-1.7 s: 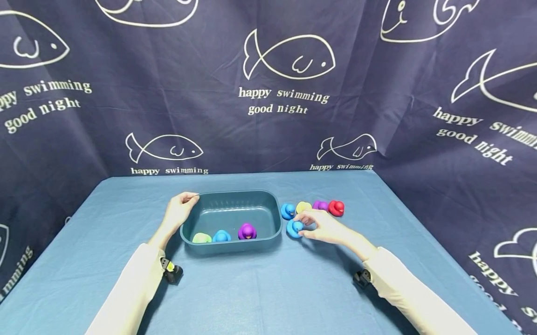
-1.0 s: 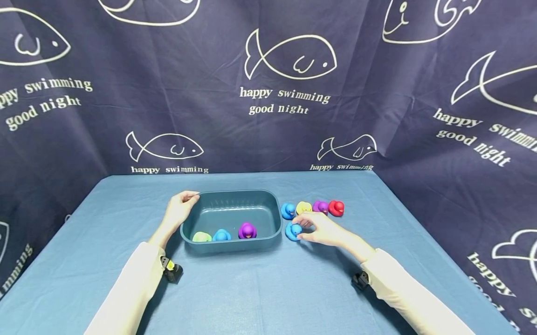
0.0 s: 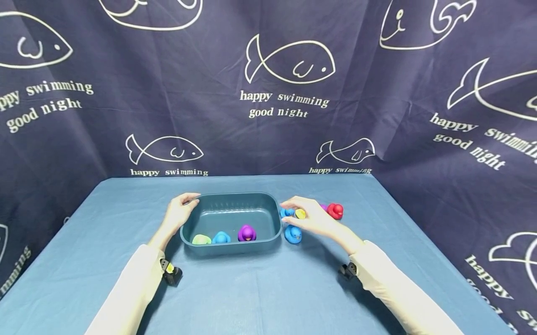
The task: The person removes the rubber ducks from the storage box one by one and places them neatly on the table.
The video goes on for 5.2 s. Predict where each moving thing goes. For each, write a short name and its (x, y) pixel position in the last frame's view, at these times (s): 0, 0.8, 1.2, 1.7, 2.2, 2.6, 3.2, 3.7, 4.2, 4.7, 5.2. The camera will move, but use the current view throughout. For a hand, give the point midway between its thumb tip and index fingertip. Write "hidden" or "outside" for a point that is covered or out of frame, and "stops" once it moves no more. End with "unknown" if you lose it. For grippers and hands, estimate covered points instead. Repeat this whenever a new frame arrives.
purple rubber duck: (247, 234) (247, 234) (247, 234) (246, 234) (245, 234) (246, 235) (246, 234) (246, 233) (246, 228) (248, 222) (252, 224)
right hand: (287, 215) (259, 220) (252, 224) (249, 233) (249, 233) (250, 235) (250, 236) (250, 234) (251, 229) (253, 222) (258, 224)

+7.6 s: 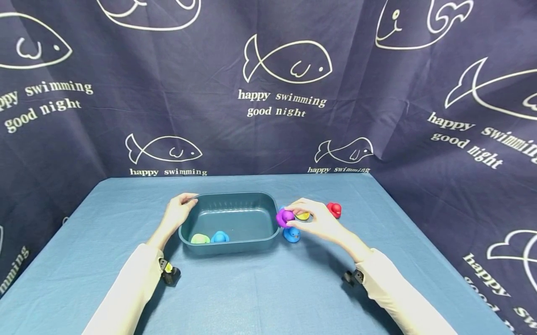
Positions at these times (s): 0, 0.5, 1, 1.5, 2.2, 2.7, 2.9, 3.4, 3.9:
purple rubber duck: (285, 219) (297, 219) (306, 223) (310, 226) (309, 231) stops
right hand: (293, 219) (304, 220) (313, 222) (317, 226) (318, 231) (317, 232) (316, 228) (312, 218) (294, 218)

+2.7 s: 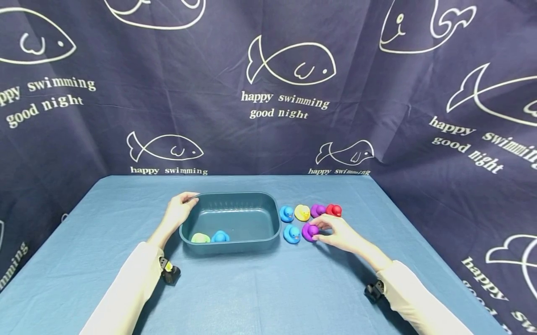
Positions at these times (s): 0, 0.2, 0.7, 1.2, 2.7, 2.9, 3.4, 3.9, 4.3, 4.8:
right hand: (318, 233) (317, 230) (314, 220) (296, 219) (244, 224) (237, 225) (225, 228) (222, 233) (223, 236) (224, 239)

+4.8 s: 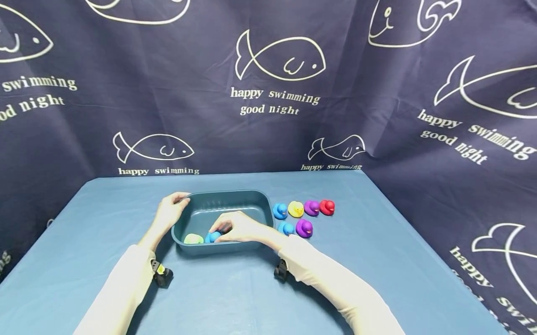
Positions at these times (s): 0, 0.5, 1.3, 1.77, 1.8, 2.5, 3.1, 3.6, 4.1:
blue rubber duck: (213, 238) (214, 237) (216, 230) (225, 227) (226, 226) (241, 221) (255, 218) (248, 233) (248, 233)
right hand: (217, 238) (217, 239) (218, 230) (227, 225) (228, 225) (243, 221) (258, 216) (271, 210) (259, 213)

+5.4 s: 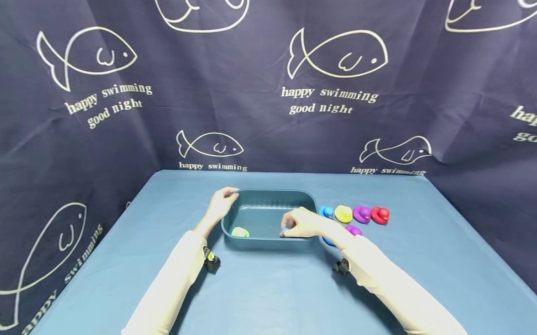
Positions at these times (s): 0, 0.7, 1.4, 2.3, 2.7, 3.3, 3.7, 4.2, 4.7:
blue rubber duck: (286, 231) (287, 229) (287, 230) (287, 221) (294, 218) (308, 216) (318, 218) (335, 219) (352, 221)
right hand: (288, 233) (287, 229) (288, 231) (291, 221) (298, 219) (313, 217) (323, 219) (342, 219) (360, 222)

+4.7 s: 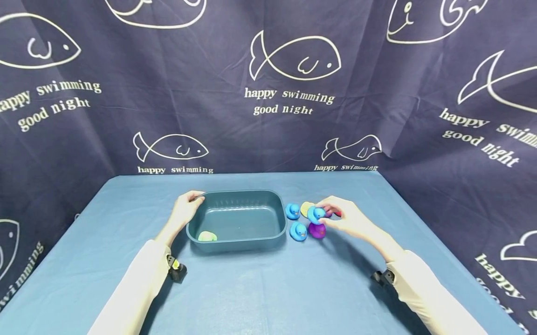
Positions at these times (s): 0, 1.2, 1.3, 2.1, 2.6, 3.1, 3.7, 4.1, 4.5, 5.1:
blue rubber duck: (316, 215) (334, 225) stops
right hand: (323, 216) (343, 224) (343, 225) (337, 218) (314, 207) (287, 209) (260, 212) (245, 216) (231, 220) (214, 229)

